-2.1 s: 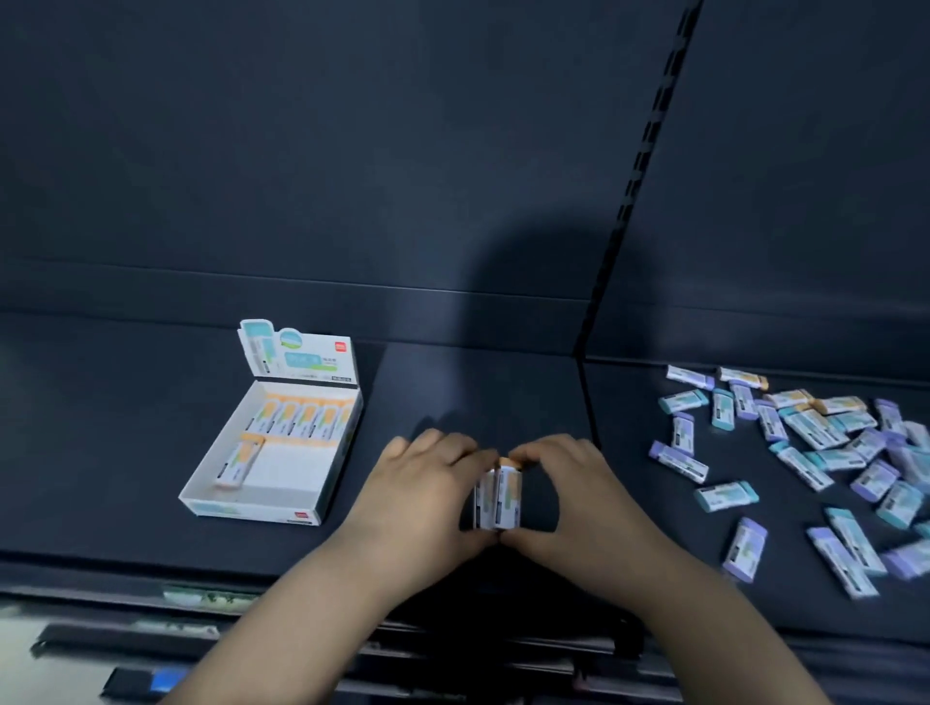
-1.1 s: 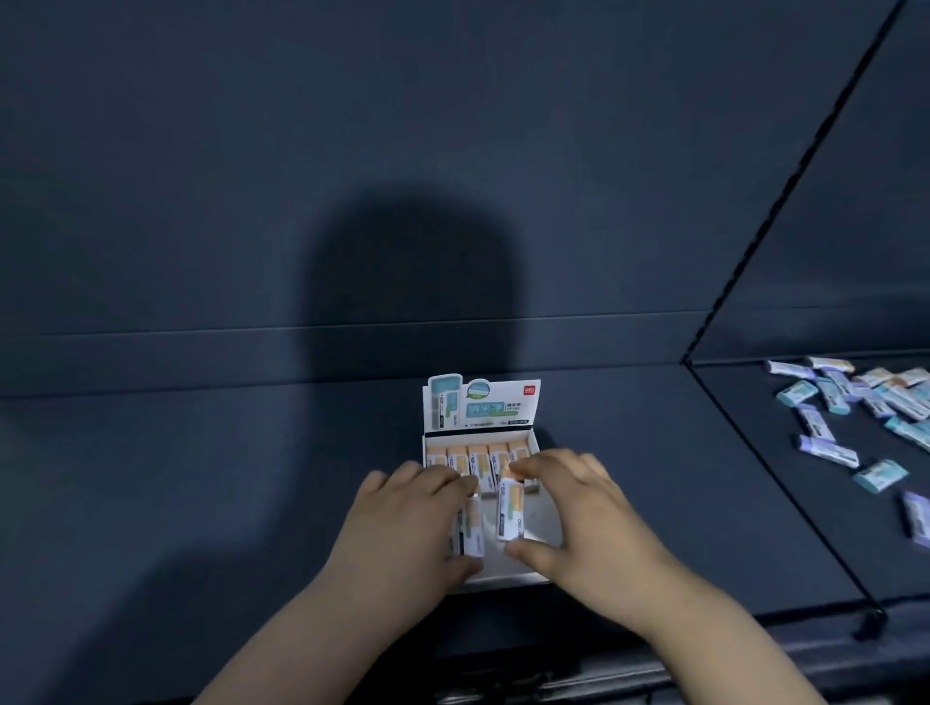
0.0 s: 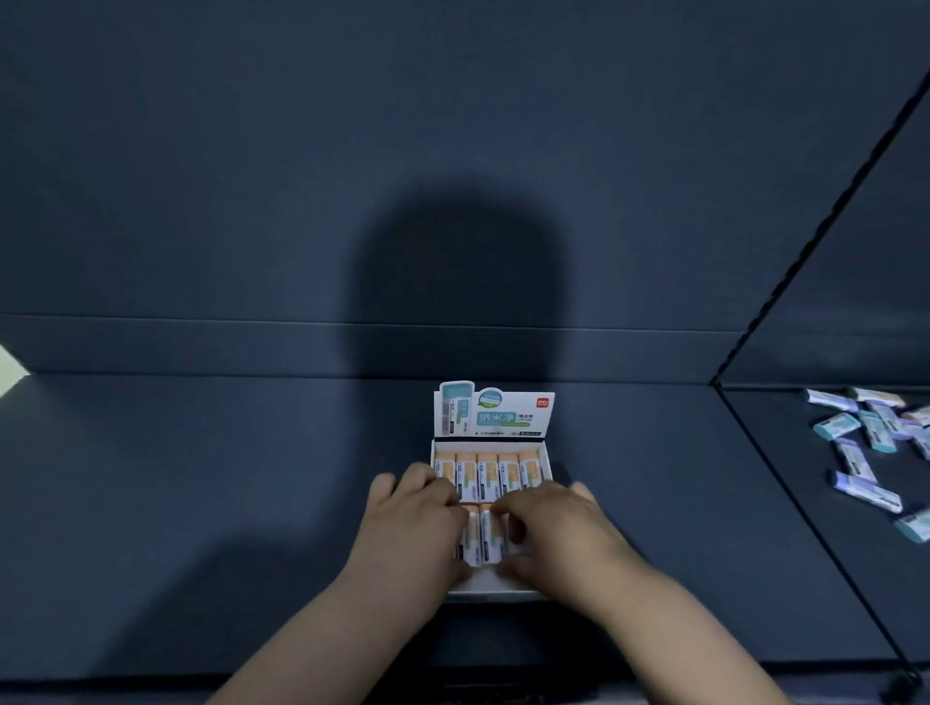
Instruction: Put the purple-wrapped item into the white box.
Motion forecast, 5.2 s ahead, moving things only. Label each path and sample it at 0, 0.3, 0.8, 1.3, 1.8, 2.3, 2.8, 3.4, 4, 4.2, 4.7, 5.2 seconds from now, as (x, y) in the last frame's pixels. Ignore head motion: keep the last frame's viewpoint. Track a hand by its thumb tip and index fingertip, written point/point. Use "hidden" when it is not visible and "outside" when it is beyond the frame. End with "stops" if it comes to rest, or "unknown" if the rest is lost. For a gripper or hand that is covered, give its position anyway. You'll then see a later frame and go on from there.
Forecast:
orange-wrapped eraser: (918, 416) (918, 416) (918, 416) (918, 416) (918, 416) (918, 416) (918, 416) (918, 416) (924, 412) outside outside outside
left hand: (479, 547)/(470, 506) (481, 538)/(471, 504) (490, 568)/(484, 534) (609, 582)/(604, 536) outside/(906, 690) outside/(929, 542) outside outside/(927, 398) (922, 410)/(903, 403) outside outside outside/(921, 463)
right hand: (494, 545)/(485, 499) (489, 545)/(477, 490) (497, 528)/(494, 477) (609, 596)/(609, 530) outside outside outside outside outside outside outside/(923, 417) outside/(917, 412)

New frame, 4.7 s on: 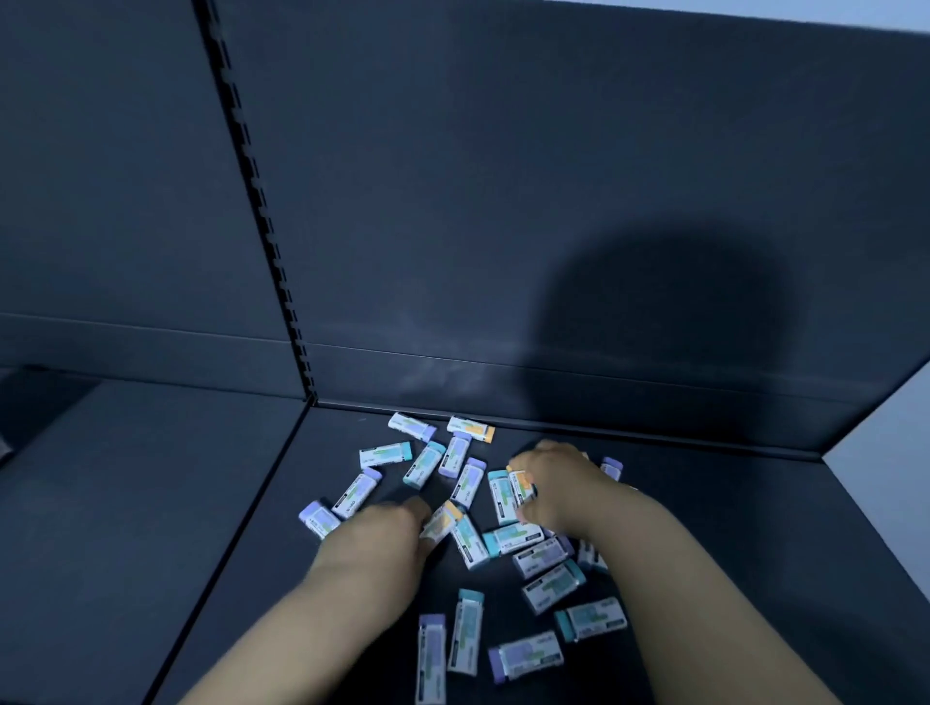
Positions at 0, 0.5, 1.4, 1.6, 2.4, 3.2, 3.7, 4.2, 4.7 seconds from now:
orange-wrapped eraser: (440, 522) (431, 518) (433, 551) (433, 559) (425, 548) (442, 538) (328, 535) (83, 549) outside
orange-wrapped eraser: (522, 487) (522, 489) (443, 525) (445, 533) (451, 532) (470, 534) (372, 540) (132, 554) outside
left hand: (441, 523)/(432, 515) (413, 520)/(416, 502) (455, 556)/(453, 497) (448, 544)/(455, 505) (441, 576)/(453, 493) (470, 570)/(456, 476) (367, 561)/(375, 460) (122, 601)/(171, 494) outside/(29, 564)
right hand: (515, 499)/(506, 455) (519, 506)/(510, 449) (434, 562)/(441, 494) (437, 560)/(440, 485) (436, 557)/(454, 476) (448, 567)/(453, 479) (347, 578)/(372, 480) (115, 582)/(172, 482) outside/(38, 547)

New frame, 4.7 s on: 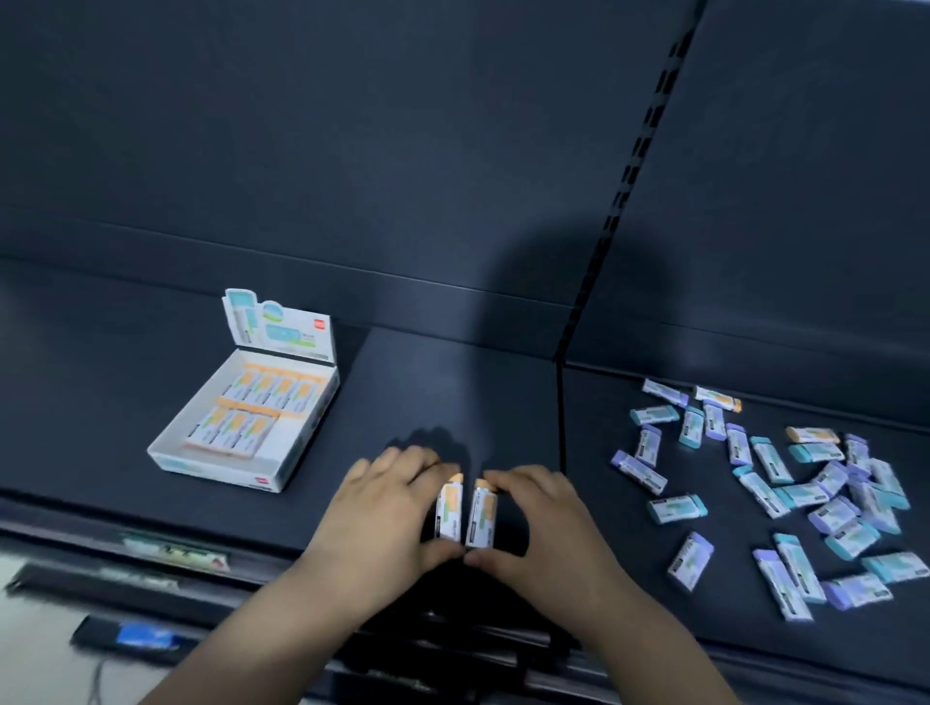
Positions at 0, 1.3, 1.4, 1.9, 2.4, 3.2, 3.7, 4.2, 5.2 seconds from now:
orange-wrapped eraser: (449, 509) (220, 407) (228, 408) (226, 417) (247, 423) (257, 440) (264, 452) hidden hidden
orange-wrapped eraser: (481, 515) (275, 424) (276, 424) (272, 431) (276, 431) (281, 444) (285, 455) hidden hidden
left hand: (464, 567)/(460, 479) (269, 436)/(294, 376) (275, 436)/(298, 382) (267, 436)/(301, 384) (239, 491)/(265, 449) (308, 497)/(331, 444) (524, 641)/(532, 559) (669, 548)/(664, 480) (781, 429)/(789, 421)
right hand: (456, 551)/(471, 466) (277, 432)/(298, 385) (284, 431)/(297, 389) (275, 441)/(292, 388) (286, 442)/(300, 382) (315, 471)/(371, 422) (630, 655)/(652, 565) (775, 593)/(787, 524) outside

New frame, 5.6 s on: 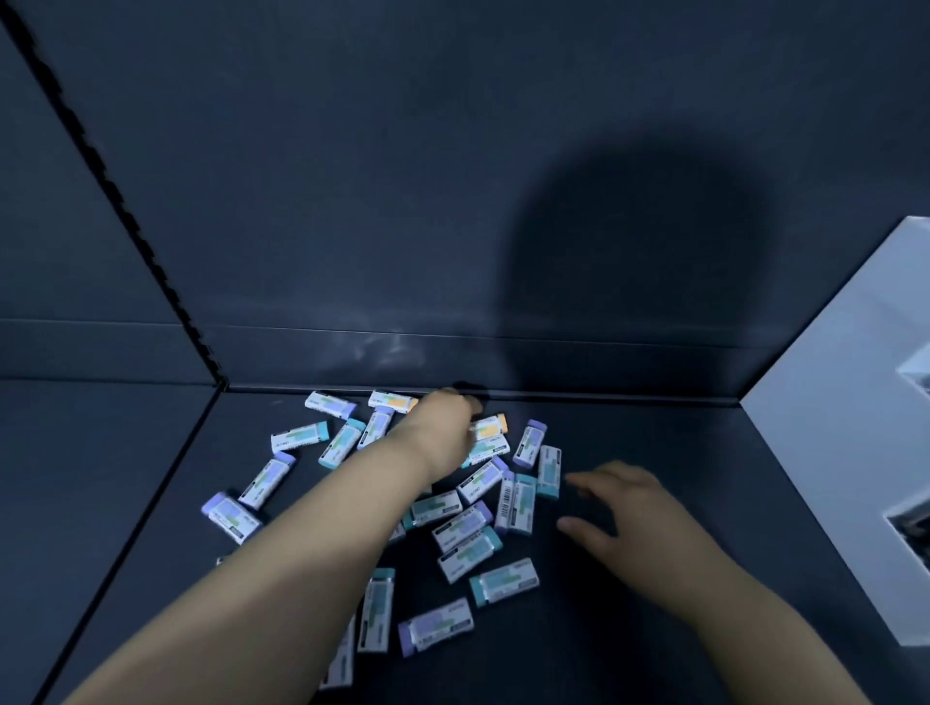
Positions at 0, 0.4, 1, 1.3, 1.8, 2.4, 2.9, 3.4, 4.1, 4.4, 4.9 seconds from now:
orange-wrapped eraser: (487, 427) (359, 469) (328, 507) (328, 501) (329, 508) (314, 515) (308, 521) (310, 525) (317, 527) (298, 531) (24, 583)
orange-wrapped eraser: (392, 401) (392, 401) (392, 398) (410, 390) (361, 517) (353, 509) (310, 490) (331, 520) (344, 534) (330, 528) (55, 576)
left hand: (468, 423)/(472, 418) (349, 473)/(361, 466) (329, 530)/(335, 489) (334, 511)/(335, 488) (334, 521)/(351, 449) (326, 542)/(345, 461) (325, 536)/(345, 467) (324, 548)/(345, 467) (333, 556)/(355, 470) (323, 564)/(328, 463) (44, 634)/(80, 518)
right hand: (552, 513)/(552, 460) (434, 459)/(436, 421) (402, 407)/(409, 383) (429, 388)/(427, 375) (340, 473)/(348, 464) (336, 540)/(336, 457) (286, 525)/(313, 446) (306, 561)/(334, 474) (316, 570)/(345, 494) (301, 574)/(323, 484) (26, 629)/(67, 516)

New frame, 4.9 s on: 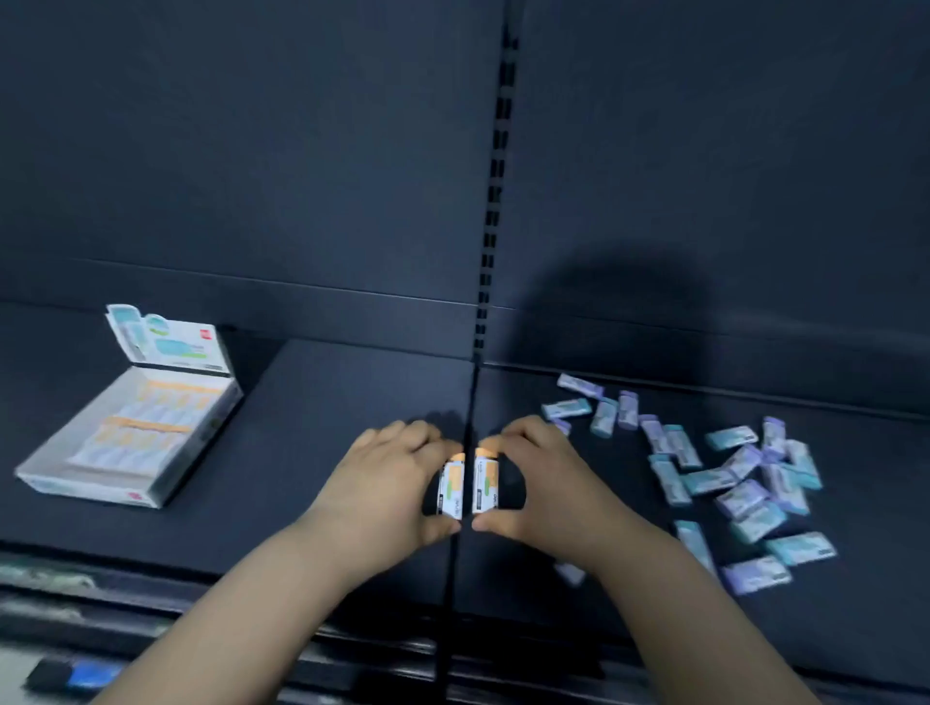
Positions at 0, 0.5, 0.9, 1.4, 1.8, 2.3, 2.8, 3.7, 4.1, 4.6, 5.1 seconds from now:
orange-wrapped eraser: (452, 486) (196, 459) (91, 418) (77, 434) (104, 446) (89, 466) (94, 475) (64, 471) (64, 471) (64, 471) hidden
orange-wrapped eraser: (485, 481) (214, 458) (133, 415) (133, 431) (143, 421) (122, 471) (121, 480) stops
left hand: (468, 527)/(471, 444) (208, 507)/(229, 428) (116, 450)/(113, 394) (99, 439)/(131, 397) (112, 436)/(146, 421) (95, 442)/(108, 445) (100, 450)/(114, 447) (89, 436)/(98, 432) (138, 427)/(168, 419) (386, 535)/(404, 495) (486, 511)/(506, 462)
right hand: (464, 519)/(467, 440) (194, 493)/(222, 404) (130, 439)/(139, 365) (130, 438)/(168, 389) (138, 417)/(179, 414) (154, 445)/(154, 446) (147, 453)/(147, 458) (123, 440)/(124, 439) (161, 444)/(192, 426) (439, 593)/(468, 557) (549, 548)/(567, 518)

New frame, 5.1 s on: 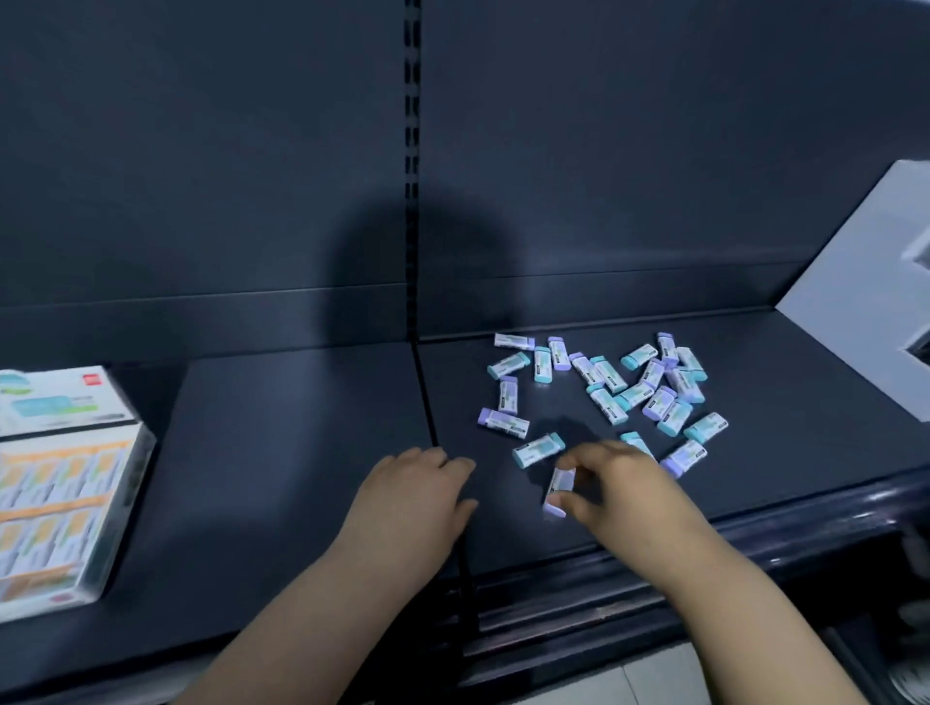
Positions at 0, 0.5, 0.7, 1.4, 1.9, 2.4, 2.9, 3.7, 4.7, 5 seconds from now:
purple-wrapped eraser: (629, 474) (629, 474) (629, 474) (631, 475) (633, 475) (630, 468) (617, 476) (617, 445) (295, 523) (215, 516)
purple-wrapped eraser: (683, 458) (683, 458) (683, 458) (684, 450) (685, 449) (681, 447) (674, 448) (658, 432) (313, 510) (250, 506)
left hand: (484, 475)/(486, 426) (566, 491)/(563, 465) (623, 429)/(613, 410) (674, 449)/(666, 426) (649, 478)/(629, 420) (656, 488)/(636, 437) (641, 491)/(604, 427) (647, 468)/(616, 403) (318, 587)/(300, 494) (231, 584)/(210, 489)
right hand: (546, 488)/(551, 458) (636, 439)/(637, 424) (689, 422)/(679, 402) (682, 455)/(677, 441) (685, 435)/(714, 452) (673, 468)/(646, 403) (672, 466)/(649, 419) (654, 460)/(626, 405) (284, 559)/(292, 467) (221, 558)/(223, 454)

